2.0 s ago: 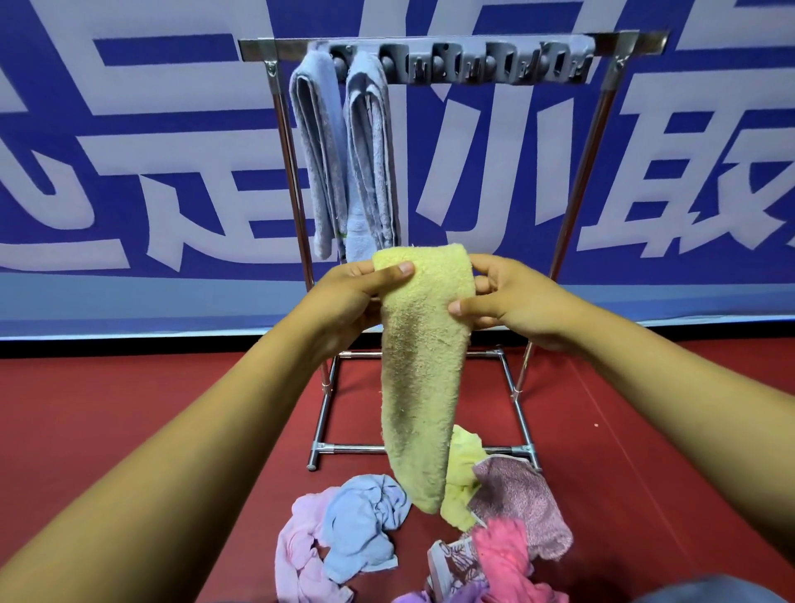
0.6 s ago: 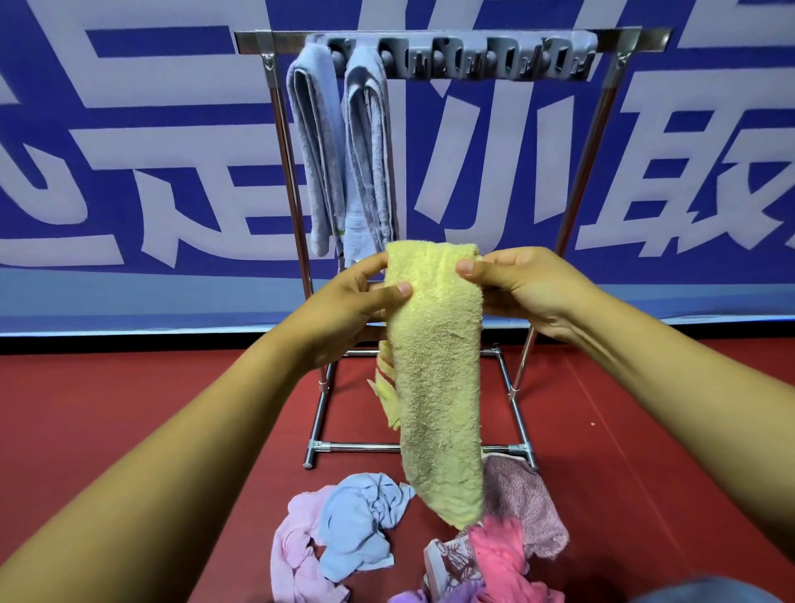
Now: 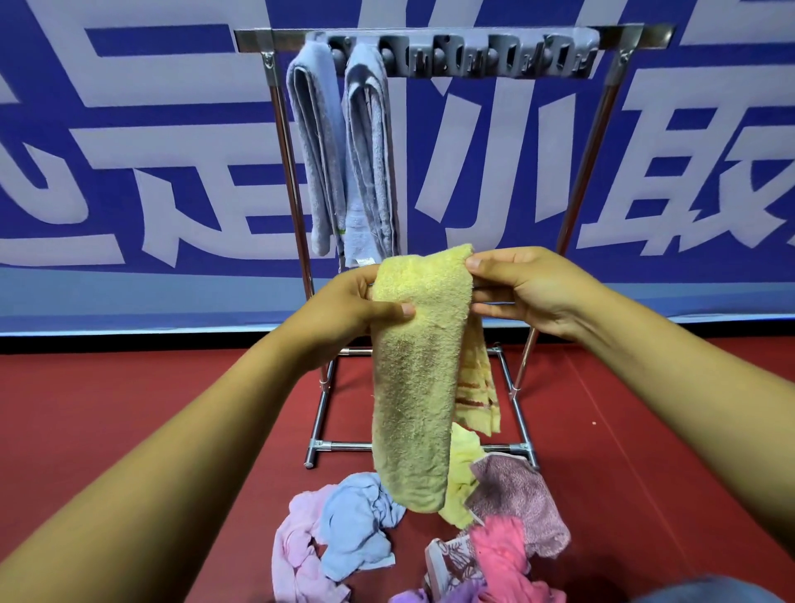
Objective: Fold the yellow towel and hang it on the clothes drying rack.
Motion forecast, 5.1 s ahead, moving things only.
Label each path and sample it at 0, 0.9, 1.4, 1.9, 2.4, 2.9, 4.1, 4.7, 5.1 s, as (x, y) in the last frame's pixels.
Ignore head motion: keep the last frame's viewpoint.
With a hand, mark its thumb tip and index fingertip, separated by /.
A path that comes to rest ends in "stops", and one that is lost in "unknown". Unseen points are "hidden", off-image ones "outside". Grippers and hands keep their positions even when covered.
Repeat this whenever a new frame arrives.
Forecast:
yellow striped towel: (422, 373) (429, 355) (430, 359) (429, 365) (435, 368) (428, 365) (443, 369) (442, 365) (442, 354)
left hand: (412, 313)/(422, 286) (417, 281)/(417, 265) (402, 295)/(411, 264) (419, 309)/(413, 263) (405, 289)/(414, 275) (457, 309)/(410, 255) (417, 292)/(405, 265) (417, 302)/(391, 207) (419, 308)/(399, 204)
right hand: (461, 264)/(451, 267) (447, 283)/(436, 262) (463, 272)/(440, 267) (452, 281)/(451, 280) (459, 265)/(457, 257) (443, 287)/(436, 261) (458, 266)/(456, 269) (456, 263)/(450, 247) (457, 257)/(467, 248)

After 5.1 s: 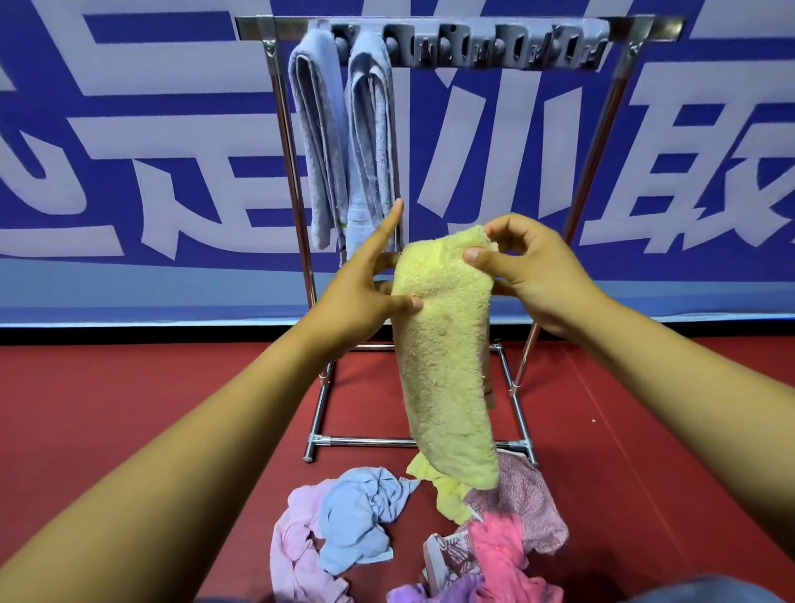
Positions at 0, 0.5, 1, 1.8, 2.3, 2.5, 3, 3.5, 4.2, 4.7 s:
yellow striped towel: (445, 351) (440, 352) (439, 350) (406, 340) (430, 345) (435, 346) (437, 339) (449, 329) (473, 343) (476, 336)
left hand: (422, 303)/(403, 197) (426, 298)/(405, 201) (409, 273)/(393, 240) (408, 260)/(434, 224) (425, 263)/(435, 240) (443, 272)/(440, 268) (403, 288)/(421, 296) (427, 288)/(438, 285) (403, 334)/(399, 325) (462, 345)/(431, 331)
right hand: (462, 251)/(472, 243) (460, 276)/(453, 223) (454, 263)/(463, 235) (450, 246)/(431, 226) (448, 256)/(467, 268) (449, 250)/(439, 263) (445, 265)/(451, 277) (447, 258)/(430, 269) (482, 237)/(465, 251) (483, 220)/(461, 229)

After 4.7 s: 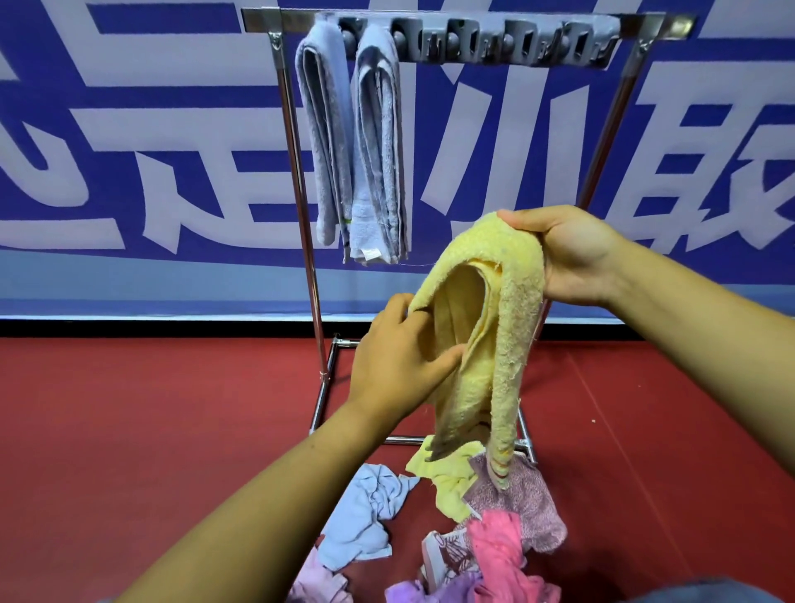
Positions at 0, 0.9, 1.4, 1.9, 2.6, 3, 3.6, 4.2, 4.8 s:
yellow striped towel: (482, 333) (489, 315) (488, 354) (492, 352) (503, 340) (491, 337) (472, 346) (482, 334) (483, 331)
left hand: (468, 343)/(435, 328) (412, 322)/(407, 340) (445, 350)/(429, 354) (443, 360)/(431, 361) (414, 343)/(407, 344) (392, 357)/(395, 349) (395, 345)/(422, 340) (406, 374)/(414, 350) (388, 379)/(409, 381)
right hand: (491, 217)/(468, 226) (516, 250)/(503, 266) (511, 241)/(500, 254) (512, 238)/(510, 249) (503, 267)/(475, 250) (489, 253)/(469, 235) (506, 239)/(500, 237) (504, 233)/(494, 225) (498, 230)/(494, 220)

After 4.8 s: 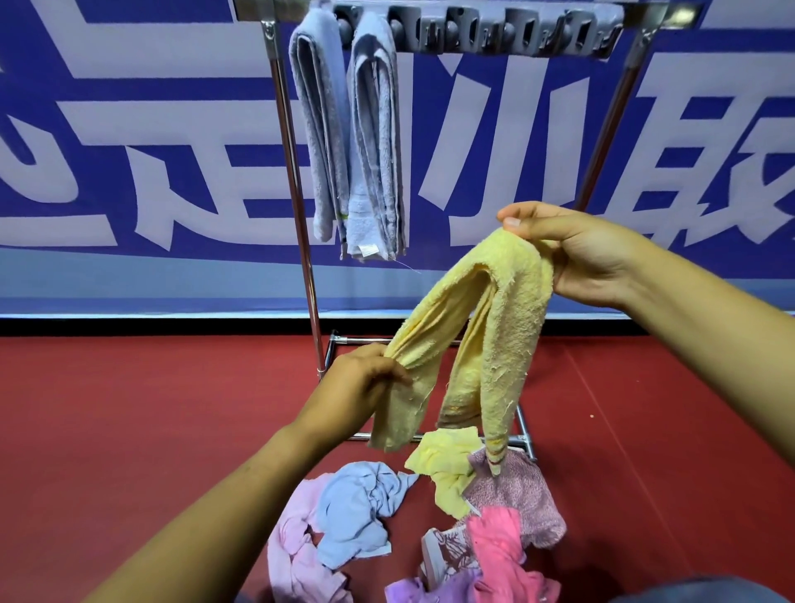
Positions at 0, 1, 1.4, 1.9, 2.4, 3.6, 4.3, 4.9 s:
yellow striped towel: (484, 329) (470, 337) (481, 333) (467, 302) (462, 236) (427, 123) (426, 148) (437, 151)
left hand: (387, 378)/(409, 381) (397, 438)/(423, 417) (397, 236)/(416, 222) (480, 198)/(483, 237) (456, 169)/(455, 213) (434, 4)/(457, 10) (434, 32)/(443, 22) (448, 80)/(457, 89)
right hand: (500, 225)/(497, 215) (486, 211)/(473, 200) (474, 228)/(458, 205) (486, 218)/(483, 197) (474, 185)/(464, 206) (447, 11)/outside (441, 39)/(433, 25) (438, 76)/(441, 62)

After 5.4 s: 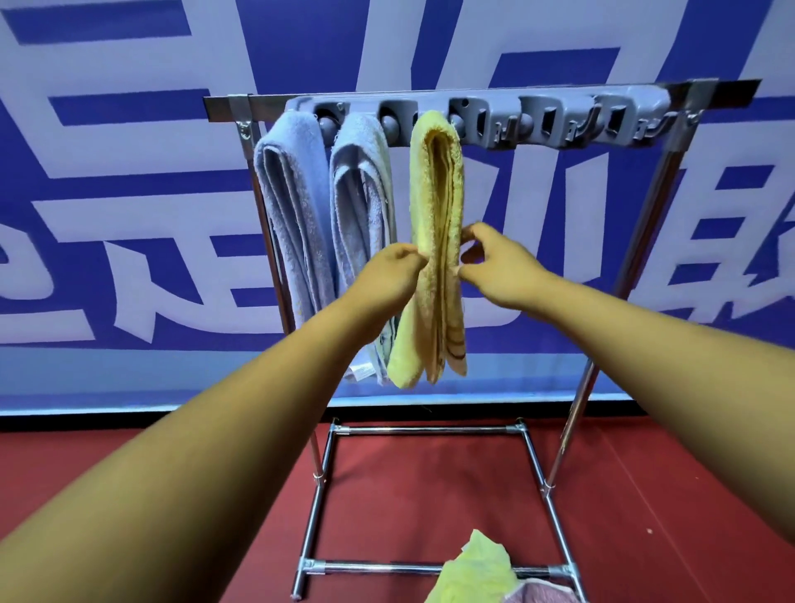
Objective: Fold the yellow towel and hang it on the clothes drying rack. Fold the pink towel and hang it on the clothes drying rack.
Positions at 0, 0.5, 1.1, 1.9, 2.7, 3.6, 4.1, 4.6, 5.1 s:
yellow striped towel: (432, 255) (453, 319) stops
dusty pink patterned towel: (543, 592) (543, 592) (543, 592) outside outside (496, 548) (502, 546) (475, 578) (469, 589)
left hand: (425, 255)/(433, 258) (408, 461)/(411, 452) outside outside (438, 583)/(455, 594) (300, 397)/(319, 424) (329, 421)/(351, 443) (283, 414)/(301, 429) (283, 430)/(297, 450)
right hand: (455, 266)/(451, 245) (474, 487)/(471, 465) outside outside outside (601, 453)/(626, 463) (679, 471)/(687, 472) (693, 432)/(708, 427) (681, 443)/(690, 450)

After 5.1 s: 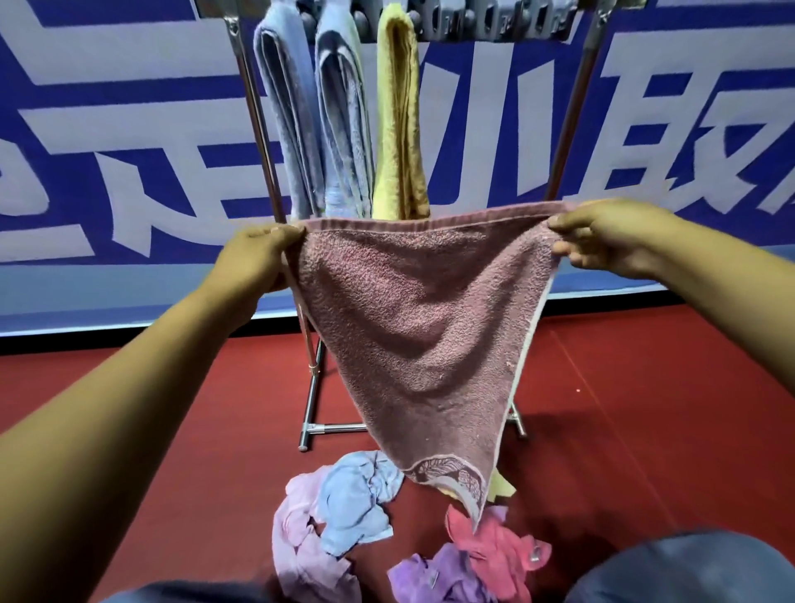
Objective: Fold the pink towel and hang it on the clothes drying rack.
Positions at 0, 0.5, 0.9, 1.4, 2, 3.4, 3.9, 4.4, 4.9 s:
dusty pink patterned towel: (425, 342) (422, 328) (429, 337) (431, 354) (449, 364) (431, 355) (410, 311) (428, 305) (458, 329)
left hand: (301, 223)/(311, 234) (295, 221)/(301, 233) (284, 217)/(297, 218) (350, 199)/(368, 195) (428, 214)/(431, 197) (407, 205)/(402, 199) (367, 177)/(359, 170) (349, 180)/(338, 177) (377, 186)/(368, 182)
right hand: (547, 224)/(548, 222) (557, 208)/(552, 214) (572, 198)/(553, 193) (531, 194)/(525, 199) (448, 212)/(444, 194) (444, 235)/(448, 233) (463, 272)/(481, 274) (483, 167)/(490, 176) (489, 178)/(499, 144)

